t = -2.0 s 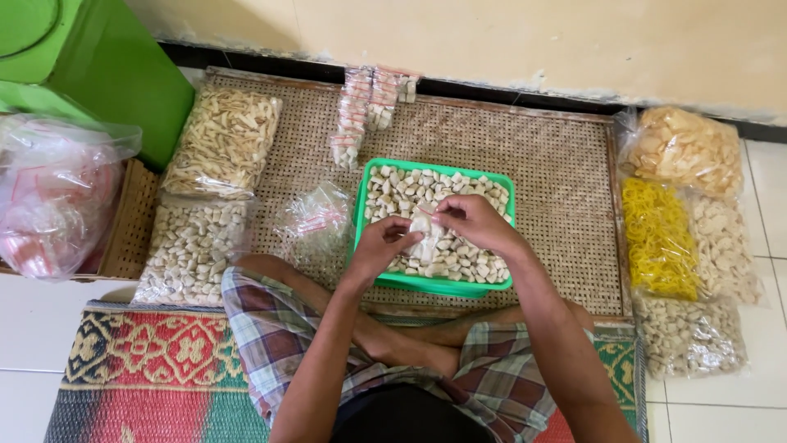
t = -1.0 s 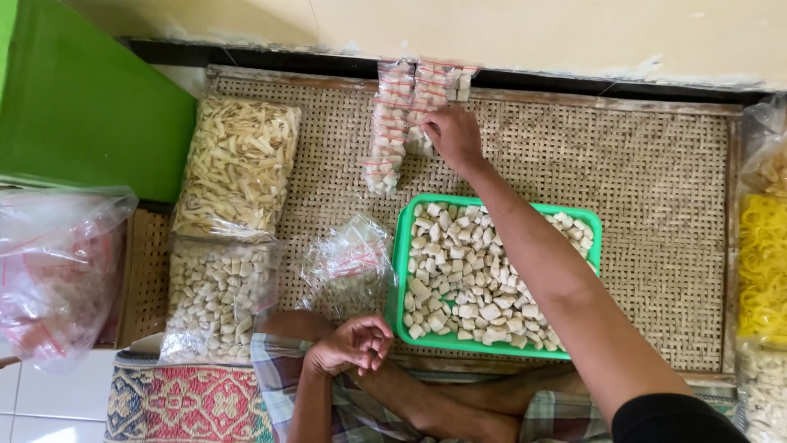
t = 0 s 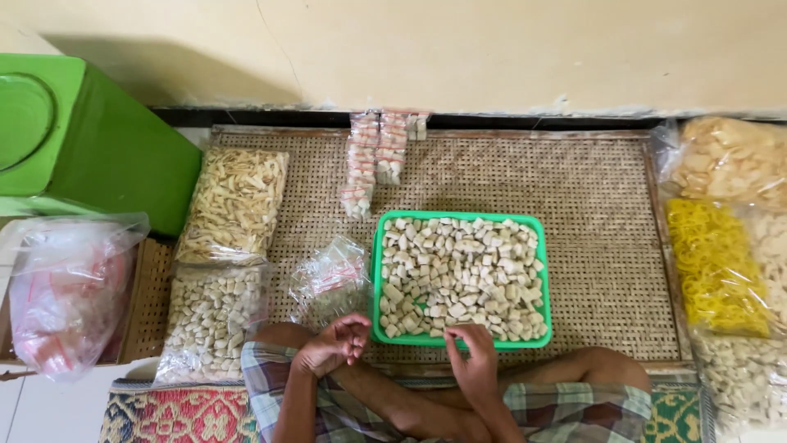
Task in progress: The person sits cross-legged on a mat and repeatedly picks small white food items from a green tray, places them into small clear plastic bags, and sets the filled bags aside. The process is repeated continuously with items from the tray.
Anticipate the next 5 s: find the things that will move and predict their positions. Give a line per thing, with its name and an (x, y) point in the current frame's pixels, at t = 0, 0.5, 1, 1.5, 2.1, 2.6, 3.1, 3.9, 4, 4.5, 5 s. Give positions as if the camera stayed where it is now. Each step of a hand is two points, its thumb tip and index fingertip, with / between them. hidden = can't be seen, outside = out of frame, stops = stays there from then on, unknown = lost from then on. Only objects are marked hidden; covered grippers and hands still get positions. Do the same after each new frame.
small clear zip bag with red stripe: hidden hidden hidden hidden hidden (359, 291) (348, 278) (339, 282) (341, 281) (348, 277) (299, 269)
left hand: (353, 350)/(368, 325) (356, 281)/(340, 264) (363, 268)/(351, 256) (357, 264)/(354, 266) (358, 268)/(357, 267) (361, 295)/(353, 286) (323, 285)/(329, 272) (332, 288)/(329, 265) (334, 288)/(331, 264) (333, 266)/(343, 265) (277, 271)/(286, 266)
right hand: (445, 335)/(444, 333) (460, 323)/(459, 318) (456, 316)/(454, 314) (451, 314)/(448, 312) (405, 304)/(404, 296) (373, 272)/(369, 277) (380, 270)/(377, 269) (350, 288)/(350, 268) (351, 289)/(351, 265) (351, 293)/(352, 266) (367, 286)/(367, 285)

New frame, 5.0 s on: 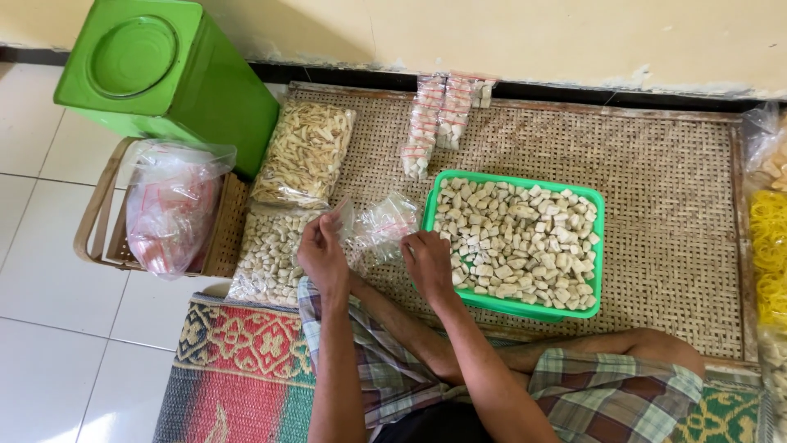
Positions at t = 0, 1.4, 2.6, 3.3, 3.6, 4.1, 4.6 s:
small clear zip bag with red stripe: (343, 219) (491, 286) (501, 270) (470, 260) (467, 259) (461, 258) (495, 283)
left hand: (325, 218)/(332, 216) (489, 285)/(492, 280) (493, 285)/(501, 276) (466, 258)/(464, 255) (461, 254)/(460, 251) (456, 256)/(456, 254) (493, 266)/(492, 264)
right hand: (402, 246)/(402, 246) (494, 291)/(492, 286) (512, 276)/(514, 285) (504, 242)/(507, 233) (503, 244)/(503, 236) (477, 236)/(477, 230) (498, 288)/(502, 291)

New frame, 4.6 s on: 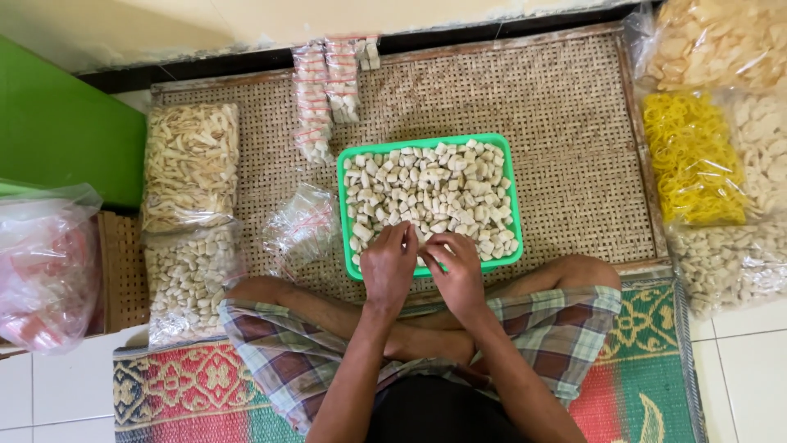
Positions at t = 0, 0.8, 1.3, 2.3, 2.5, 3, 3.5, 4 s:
small clear zip bag with red stripe: (416, 245) (420, 246) (367, 237) (403, 240) (420, 248) (429, 255) (425, 263) (434, 266)
small white snack piece: hidden hidden (458, 238) (428, 239) (441, 248) (445, 252) (431, 266) (417, 280)
left hand: (410, 228)/(409, 227) (410, 242)/(415, 232) (342, 233)/(356, 234) (379, 231)/(389, 231) (396, 237)/(404, 234) (431, 255)/(425, 237) (445, 271)/(431, 241) (422, 253)/(434, 251)
right hand: (419, 249)/(422, 251) (428, 269)/(424, 240) (436, 233)/(435, 225) (428, 248)/(432, 236) (443, 257)/(445, 243) (452, 257)/(450, 247) (450, 270)/(440, 258) (458, 270)/(458, 264)

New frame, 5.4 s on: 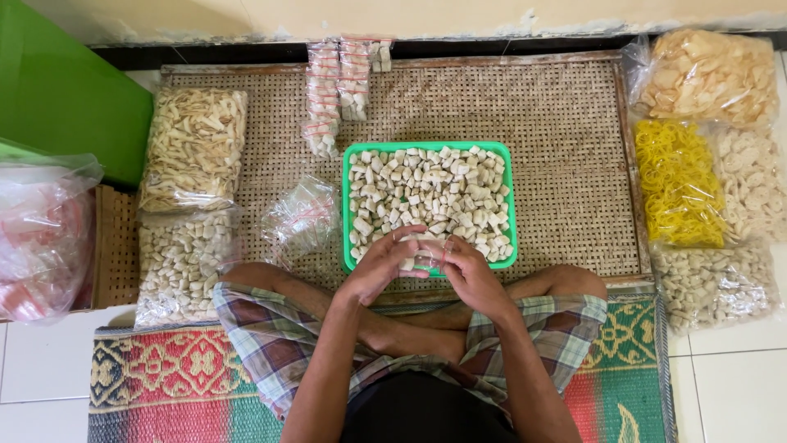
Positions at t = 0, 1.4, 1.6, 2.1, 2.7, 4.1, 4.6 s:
small clear zip bag with red stripe: (421, 252) (361, 226) (361, 224) (374, 225) (422, 238) (429, 259) (425, 263)
left hand: (418, 241)/(429, 228) (339, 222)/(349, 216) (338, 223)/(348, 215) (348, 224)/(358, 217) (401, 229)/(411, 225) (431, 248)/(444, 236) (434, 231)/(435, 233)
right hand: (446, 263)/(432, 265) (404, 201)/(401, 199) (398, 204)/(398, 198) (401, 202)/(401, 192) (443, 246)/(445, 231) (440, 258)/(440, 248) (435, 259)/(431, 254)

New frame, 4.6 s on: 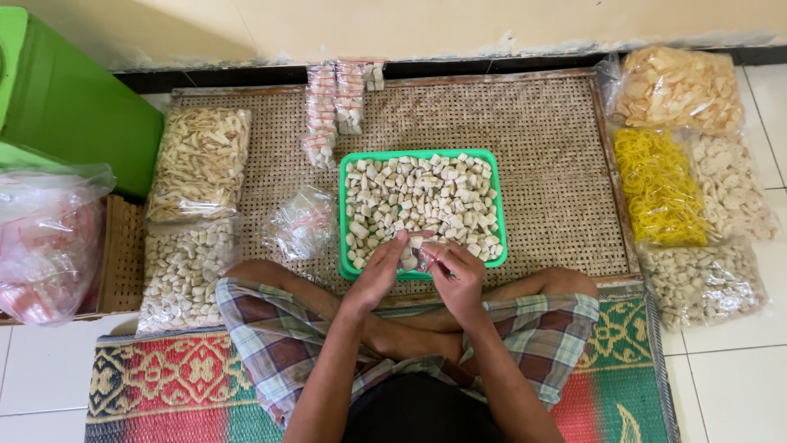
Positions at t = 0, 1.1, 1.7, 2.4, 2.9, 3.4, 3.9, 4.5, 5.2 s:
small clear zip bag with red stripe: (416, 253) (420, 264) (424, 263) (420, 260) (402, 252) (372, 230) (385, 226) (417, 241) (425, 246)
left hand: (422, 219)/(425, 227) (407, 245)/(424, 233) (419, 271)/(422, 247) (414, 245)/(417, 242) (394, 243)/(401, 242) (338, 219)/(362, 213) (366, 222)/(373, 214) (423, 241)/(416, 223) (413, 234)/(424, 228)
right hand: (426, 252)/(421, 245) (423, 276)/(413, 271) (447, 277)/(428, 272) (433, 273)/(418, 255) (415, 259)/(404, 249) (408, 206)/(409, 205) (424, 213)/(422, 206) (439, 243)/(431, 238) (446, 251)/(442, 241)

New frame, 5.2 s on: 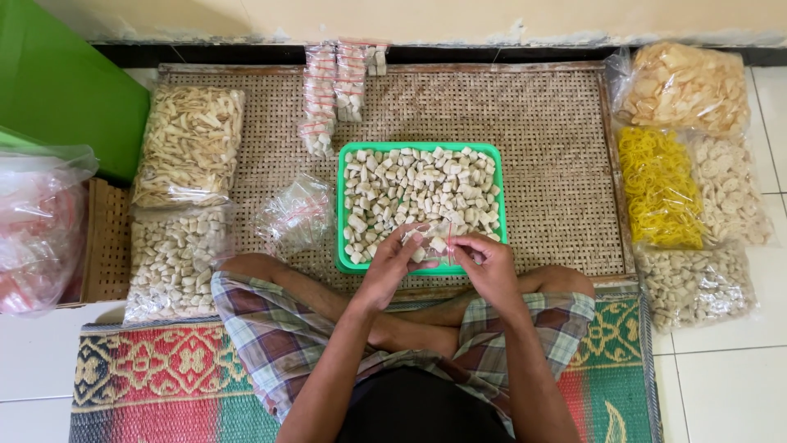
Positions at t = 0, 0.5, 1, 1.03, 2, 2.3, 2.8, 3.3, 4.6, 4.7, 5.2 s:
small clear zip bag with red stripe: (429, 244) (433, 249) (431, 253) (431, 253) (427, 246) (390, 226) (359, 212) (390, 216) (444, 256) (444, 258) (437, 258)
left hand: (418, 232)/(429, 224) (421, 237)/(435, 225) (415, 231)/(436, 233) (417, 231)/(436, 233) (419, 237)/(424, 238) (356, 213)/(379, 211) (330, 199)/(347, 208) (354, 204)/(369, 204) (453, 258)/(457, 237) (446, 247)/(458, 241) (439, 238)/(454, 241)
right hand: (450, 250)/(447, 239) (455, 255)/(438, 253) (451, 257)/(446, 268) (451, 258)/(440, 264) (454, 247)/(440, 238) (437, 222)/(434, 213) (398, 194)/(396, 192) (422, 208)/(427, 197) (456, 253)/(462, 250) (454, 256)/(461, 254) (452, 253)/(453, 253)

